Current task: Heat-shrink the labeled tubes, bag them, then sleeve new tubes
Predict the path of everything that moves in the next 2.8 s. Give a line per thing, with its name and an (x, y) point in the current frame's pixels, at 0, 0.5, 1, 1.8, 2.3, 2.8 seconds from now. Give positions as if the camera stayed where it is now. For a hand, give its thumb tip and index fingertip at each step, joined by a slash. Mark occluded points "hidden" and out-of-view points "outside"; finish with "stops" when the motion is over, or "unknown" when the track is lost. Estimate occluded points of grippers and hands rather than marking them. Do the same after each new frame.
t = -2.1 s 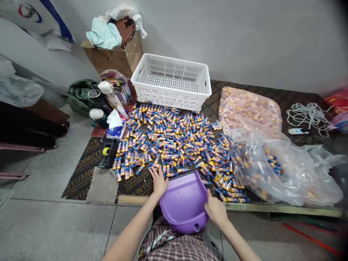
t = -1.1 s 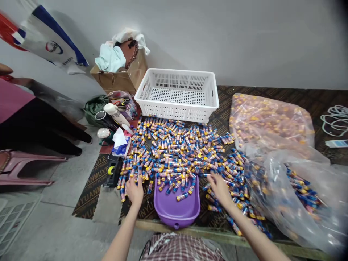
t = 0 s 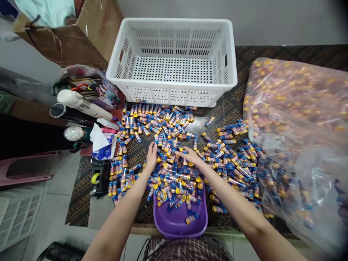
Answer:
purple plastic dustpan: (180, 210) (180, 210) (182, 209) (287, 251) outside outside
clear plastic bag of blue tubes: (307, 192) (307, 192) (307, 192) (307, 192) (307, 192) (340, 217)
pile of blue and yellow tubes: (173, 165) (177, 195) (182, 200) (295, 247) outside outside
left hand: (155, 146)/(155, 142) (184, 176)/(182, 172) (192, 198)/(187, 184) outside outside outside
right hand: (177, 153)/(181, 148) (170, 219)/(173, 189) (199, 226)/(200, 209) outside outside outside

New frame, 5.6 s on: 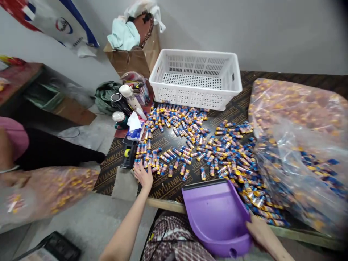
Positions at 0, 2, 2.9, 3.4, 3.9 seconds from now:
purple plastic dustpan: hidden (190, 199) (190, 199) (187, 193) (194, 189)
pile of blue and yellow tubes: (190, 145) (186, 131) (191, 178) (194, 186) (204, 186)
left hand: (149, 166)/(142, 161) (177, 105)/(173, 106) (196, 151)/(196, 147) (205, 169)/(203, 164) (225, 179)/(221, 170)

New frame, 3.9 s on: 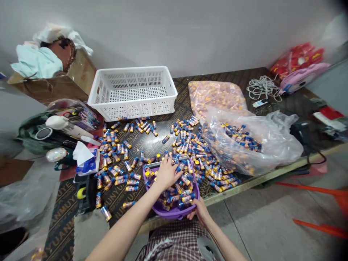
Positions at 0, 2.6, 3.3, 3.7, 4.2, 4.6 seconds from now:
purple plastic dustpan: (173, 191) (207, 152) (164, 194) (158, 195) (157, 189) (154, 188)
pile of blue and yellow tubes: (175, 185) (129, 151) stops
left hand: (182, 172)/(179, 165) (159, 171)/(155, 167) (108, 193)/(105, 186) (123, 184)/(120, 176) (131, 181)/(132, 170) (127, 195)/(131, 182)
right hand: (191, 203)/(188, 196) (231, 142)/(226, 129) (178, 180)/(177, 171) (175, 183)/(174, 172) (176, 186)/(178, 174) (166, 161)/(166, 153)

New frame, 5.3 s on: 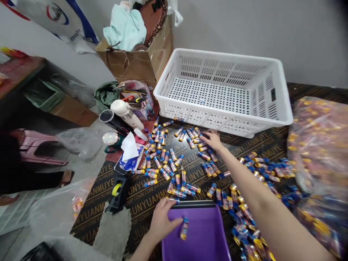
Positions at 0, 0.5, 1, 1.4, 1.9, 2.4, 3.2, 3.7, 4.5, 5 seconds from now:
pile of blue and yellow tubes: (174, 158) (180, 164) (184, 223) (188, 228) (188, 228) (187, 228) (176, 185) (176, 185) (176, 185) (186, 222)
left hand: (175, 210)/(175, 198) (170, 153)/(166, 144) (195, 212)/(199, 202) (141, 201)/(129, 196) (139, 203)/(129, 202) (153, 183)/(149, 176) (156, 175)/(151, 169) (158, 169)/(158, 160) (142, 173)/(139, 173) (172, 165)/(170, 156)
right hand: (201, 136)/(202, 133) (196, 157)/(195, 152) (197, 242)/(191, 222) (206, 157)/(205, 146) (166, 141)/(167, 133) (179, 216)/(173, 201) (149, 133)/(152, 122) (171, 134)/(170, 127) (188, 168)/(185, 161) (176, 170)/(174, 159)

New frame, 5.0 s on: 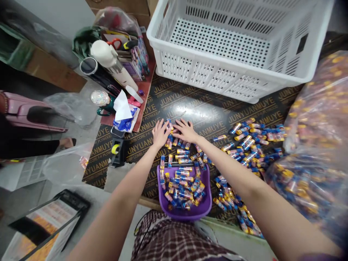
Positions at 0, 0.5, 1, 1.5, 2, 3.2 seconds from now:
purple plastic dustpan: (184, 191) (184, 191) (184, 192) (184, 192) (339, 258) hidden
clear plastic bag of blue tubes: (310, 188) (310, 188) (310, 188) (310, 188) (310, 188) (323, 217)
pile of blue and yellow tubes: (181, 170) (186, 180) (187, 198) (191, 205) outside hidden
left hand: (170, 128)/(168, 120) (184, 150)/(185, 140) (190, 174)/(190, 162) (196, 190)/(197, 174) outside outside
right hand: (173, 132)/(172, 123) (186, 147)/(187, 139) (201, 203)/(211, 194) (201, 218)/(201, 209) outside unknown

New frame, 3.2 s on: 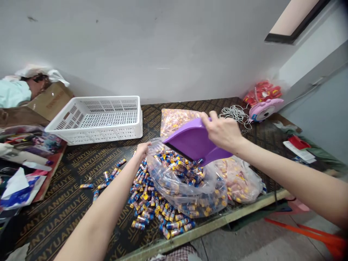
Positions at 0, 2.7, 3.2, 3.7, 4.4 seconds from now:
purple plastic dustpan: (198, 143) (125, 232) (99, 225) (100, 226) (101, 227)
clear plastic bag of blue tubes: (185, 180) (219, 153) (211, 156) stops
left hand: (153, 142)/(152, 144) (198, 99)/(198, 106) (122, 206)/(139, 212) unknown

